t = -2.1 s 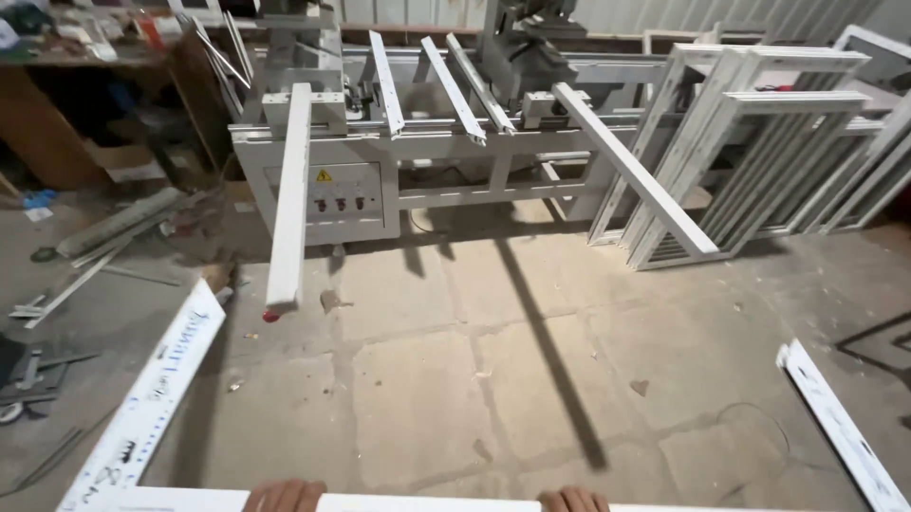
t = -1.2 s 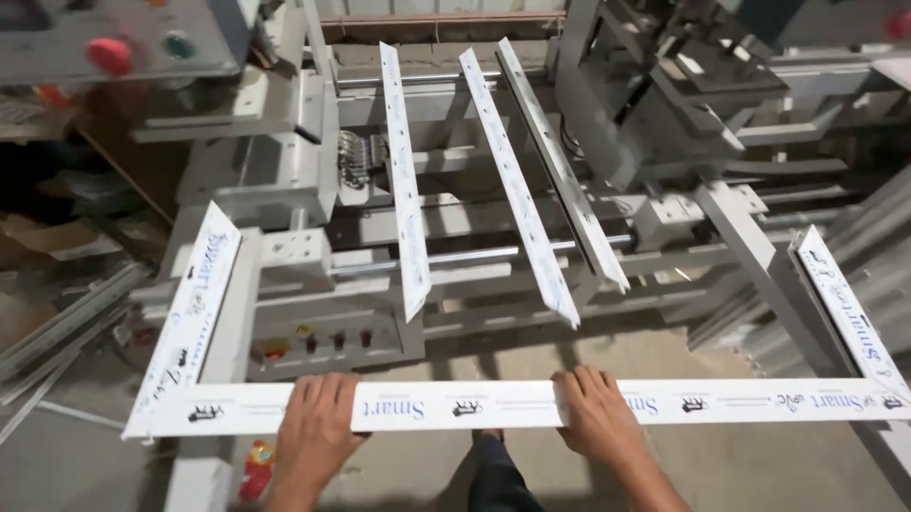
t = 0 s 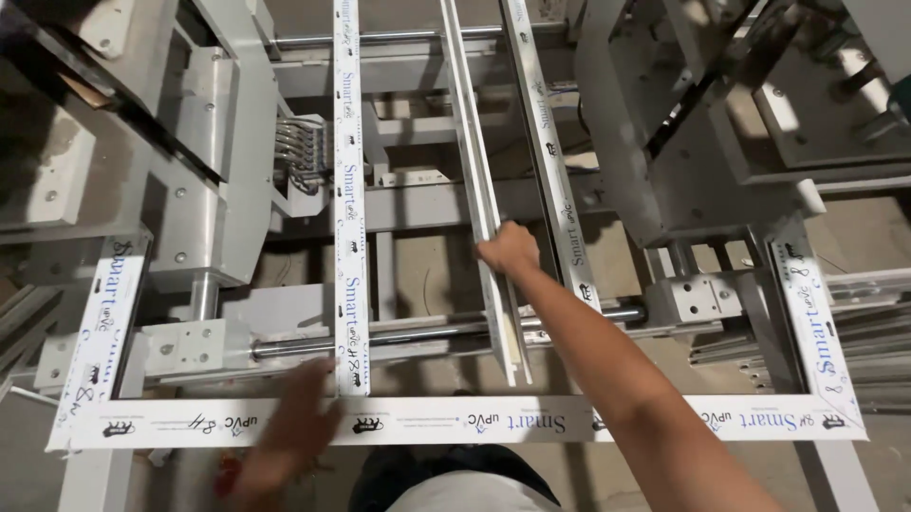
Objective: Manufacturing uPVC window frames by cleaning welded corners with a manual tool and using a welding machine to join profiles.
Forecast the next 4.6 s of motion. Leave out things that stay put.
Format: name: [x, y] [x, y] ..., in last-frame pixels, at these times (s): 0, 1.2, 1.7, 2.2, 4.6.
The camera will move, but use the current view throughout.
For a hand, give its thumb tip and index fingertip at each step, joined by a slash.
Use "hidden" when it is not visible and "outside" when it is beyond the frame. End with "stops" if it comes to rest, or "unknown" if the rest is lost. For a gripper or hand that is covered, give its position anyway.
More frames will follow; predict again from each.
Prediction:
straight white uPVC profile: [477, 178] [469, 274] [422, 305] [415, 316] [403, 319]
left hand: [336, 404]/[328, 363] [417, 236]/[469, 229] [256, 242]/[282, 234] [215, 273]/[212, 270] [227, 339]/[241, 336]

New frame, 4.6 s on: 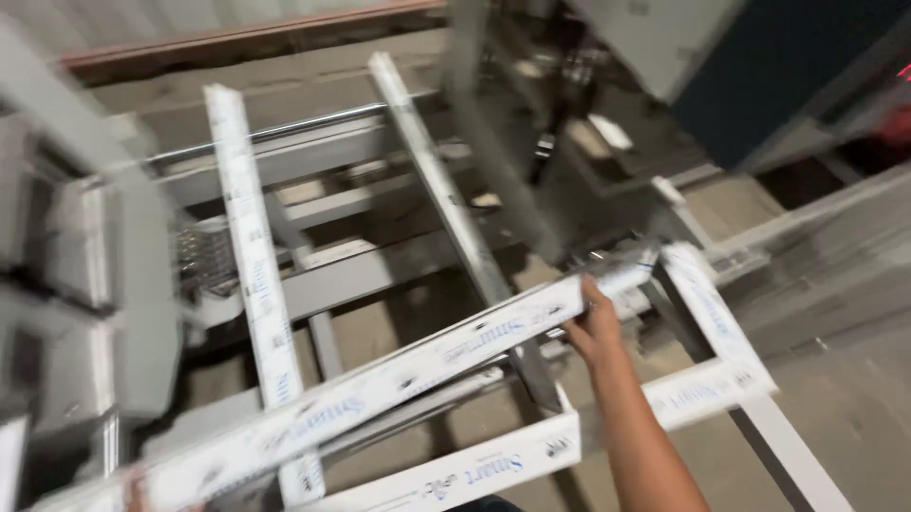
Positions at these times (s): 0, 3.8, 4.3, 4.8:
straight white uPVC profile: [356, 398] [342, 177] stops
right hand: [587, 278]/[572, 279] outside outside [858, 209]/[907, 169]

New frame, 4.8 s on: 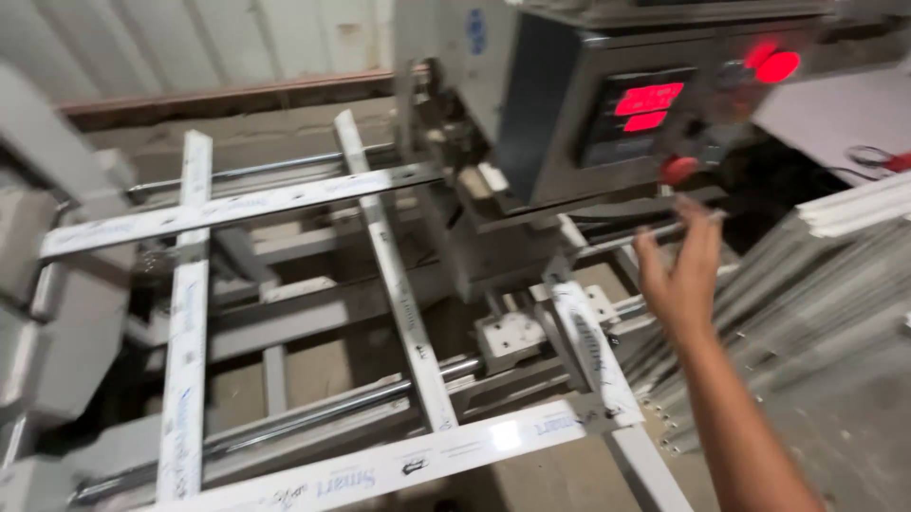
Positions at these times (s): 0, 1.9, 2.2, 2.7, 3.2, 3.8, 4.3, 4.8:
U-shaped white uPVC frame: [335, 481] [194, 377] [99, 396] outside outside [127, 379] [143, 373] [105, 384]
left hand: [137, 508]/[164, 483] [65, 426]/[81, 423] [59, 414]/[78, 411] [80, 404]/[67, 395] unknown
right hand: [632, 245]/[664, 211] [308, 364]/[286, 331] [222, 361]/[198, 326] outside outside [184, 368]/[191, 341] outside outside

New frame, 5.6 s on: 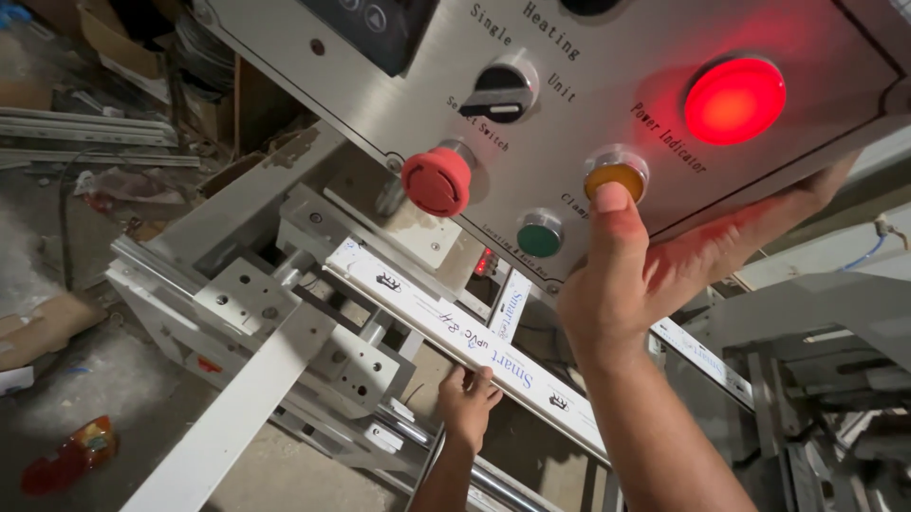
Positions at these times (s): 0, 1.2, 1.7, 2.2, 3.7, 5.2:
U-shaped white uPVC frame: [576, 420] [630, 478] outside outside [666, 494] [663, 509]
left hand: [488, 369]/[487, 365] [632, 489]/[615, 481] outside outside outside outside
right hand: [542, 214]/[685, 188] outside outside outside outside outside

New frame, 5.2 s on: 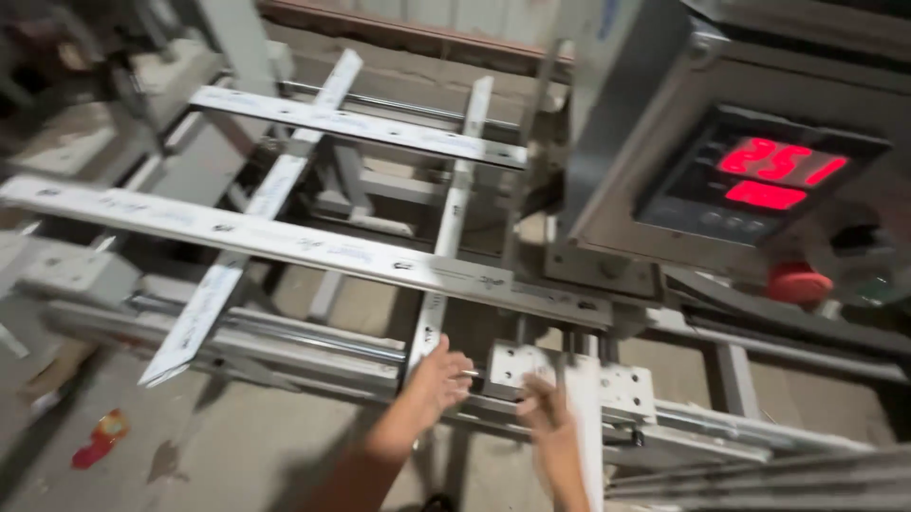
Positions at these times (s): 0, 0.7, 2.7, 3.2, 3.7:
left hand: [441, 339]/[464, 356] outside outside unknown
right hand: [531, 406]/[537, 374] outside unknown

